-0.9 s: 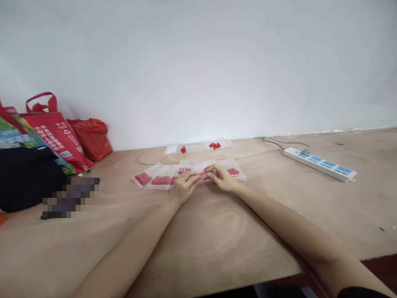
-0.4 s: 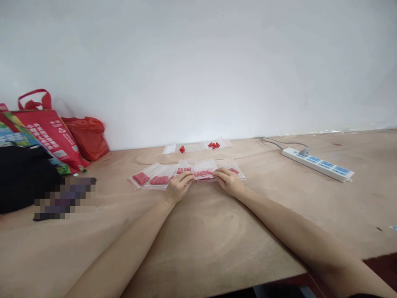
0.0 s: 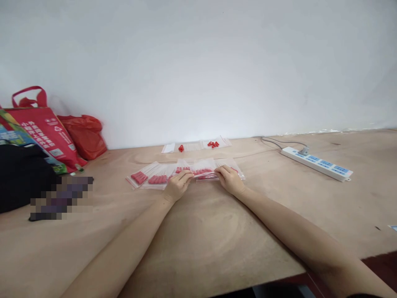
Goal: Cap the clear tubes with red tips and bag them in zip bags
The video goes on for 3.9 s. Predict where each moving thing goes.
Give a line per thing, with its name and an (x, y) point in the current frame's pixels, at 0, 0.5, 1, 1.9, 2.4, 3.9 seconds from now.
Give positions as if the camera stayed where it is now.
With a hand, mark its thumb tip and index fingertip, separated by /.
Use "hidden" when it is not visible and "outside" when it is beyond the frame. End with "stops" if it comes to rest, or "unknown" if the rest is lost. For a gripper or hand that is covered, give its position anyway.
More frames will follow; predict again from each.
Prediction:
zip bag of red-tipped tubes: (233, 167) (233, 167) (233, 167) (233, 167) (233, 167) (245, 168)
left hand: (191, 177)/(195, 177) (192, 177)/(195, 178) (197, 178)/(201, 177) (195, 180)/(202, 180) (195, 181)/(202, 182) (184, 186)/(184, 175)
right hand: (216, 173)/(214, 174) (217, 172)/(216, 176) (208, 176)/(206, 177) (208, 177)/(206, 179) (224, 176)/(222, 180) (232, 183)/(227, 169)

